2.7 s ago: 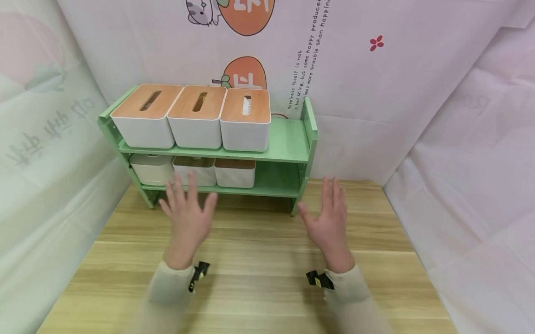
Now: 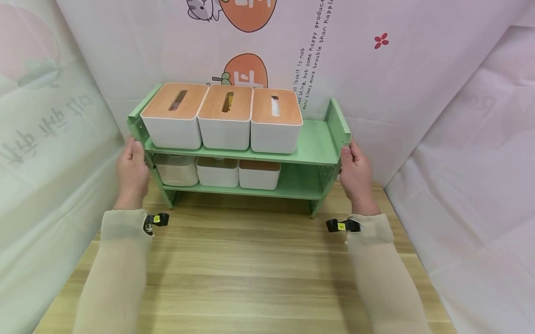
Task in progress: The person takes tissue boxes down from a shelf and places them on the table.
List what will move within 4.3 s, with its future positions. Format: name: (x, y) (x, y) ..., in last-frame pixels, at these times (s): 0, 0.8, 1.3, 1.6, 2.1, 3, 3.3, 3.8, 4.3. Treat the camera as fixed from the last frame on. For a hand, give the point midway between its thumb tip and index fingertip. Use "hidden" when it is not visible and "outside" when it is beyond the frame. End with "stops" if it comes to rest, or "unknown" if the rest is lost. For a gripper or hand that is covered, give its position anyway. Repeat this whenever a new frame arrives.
green two-tier shelf: (243, 157) (264, 159) (278, 160) (286, 161) (288, 161) (282, 160) stops
wood-lidded tissue box with white tissues: (276, 120) (300, 121) (314, 122) (323, 122) (325, 123) (318, 121) stops
wood-lidded tissue box with yellow pack: (226, 116) (250, 118) (266, 118) (275, 119) (277, 119) (271, 119) stops
left hand: (138, 136) (166, 138) (183, 139) (192, 140) (196, 140) (193, 137) (186, 128) (192, 106) (192, 106)
right hand: (350, 138) (374, 139) (389, 142) (398, 143) (400, 143) (393, 142) stops

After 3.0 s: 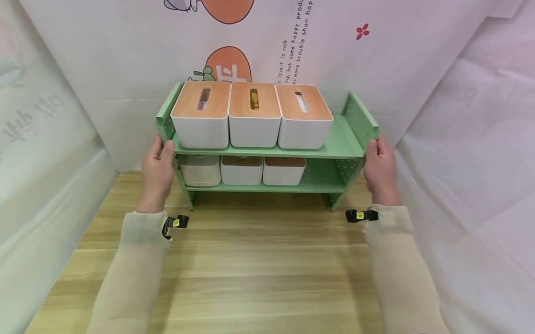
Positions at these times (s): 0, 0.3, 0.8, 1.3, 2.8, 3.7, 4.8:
wood-lidded tissue box with white tissues: (303, 115) (303, 115) (303, 115) (303, 115) (305, 119) (308, 126) (309, 131)
left hand: (173, 133) (165, 124) (171, 101) (171, 101) (169, 100) stops
right hand: (377, 134) (376, 134) (376, 135) (376, 135) (298, 129) (298, 139) (295, 146)

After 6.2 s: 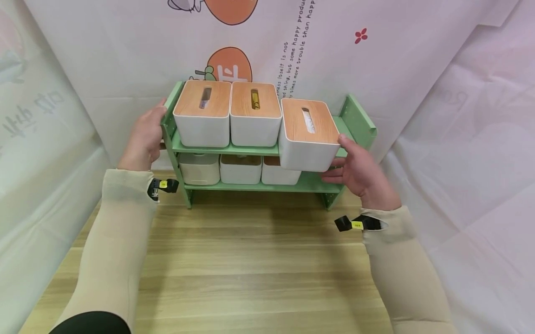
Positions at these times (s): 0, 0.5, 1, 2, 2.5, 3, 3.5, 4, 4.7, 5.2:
wood-lidded tissue box with white tissues: (309, 134) (312, 137) (312, 138) (318, 160) (311, 171) (302, 186) (295, 199) (292, 210) (288, 224) (290, 227)
right hand: (341, 134) (342, 137) (339, 137) (346, 158) (340, 170) (330, 183) (322, 195) (317, 207) (311, 220) (313, 227)

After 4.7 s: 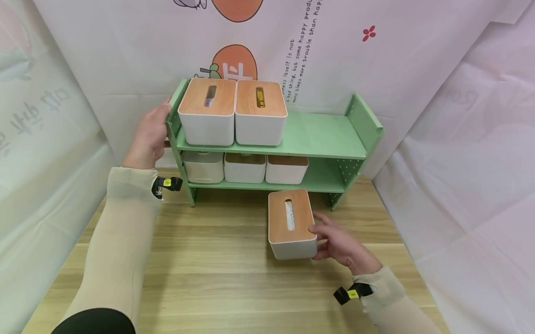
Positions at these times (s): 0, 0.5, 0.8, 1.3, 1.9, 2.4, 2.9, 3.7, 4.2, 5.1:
wood-lidded tissue box with white tissues: (292, 224) (294, 227) (297, 229) (299, 229) (299, 229) (315, 229) (316, 228) (338, 228) (353, 227) (379, 226)
right hand: (316, 220) (317, 227) (318, 231) (324, 224) (299, 253) (310, 250) (304, 244) (328, 244) (345, 244) (373, 239)

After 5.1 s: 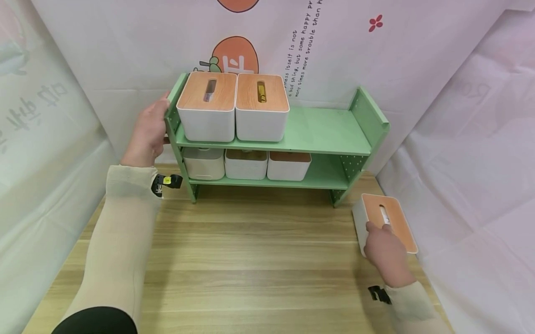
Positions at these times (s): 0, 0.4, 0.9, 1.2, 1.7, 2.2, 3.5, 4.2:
wood-lidded tissue box with white tissues: (384, 225) (390, 224) (392, 223) (394, 222) stops
right hand: (376, 237) (385, 239) (389, 238) (391, 240) (392, 238) (388, 236) (271, 135) (258, 124)

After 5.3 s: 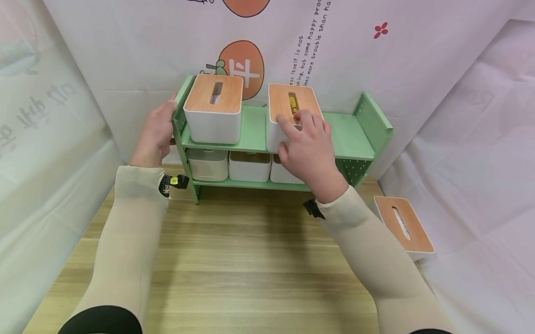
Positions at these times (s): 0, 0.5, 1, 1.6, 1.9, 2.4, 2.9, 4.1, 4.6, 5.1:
wood-lidded tissue box with yellow pack: (293, 118) (297, 121) (299, 126) (300, 127) (301, 128) (302, 129) (305, 132) (311, 147) (316, 170) (310, 185)
right hand: (288, 130) (291, 134) (293, 138) (311, 131) (334, 130) (331, 130) (333, 131) (338, 142) (344, 167) (336, 183)

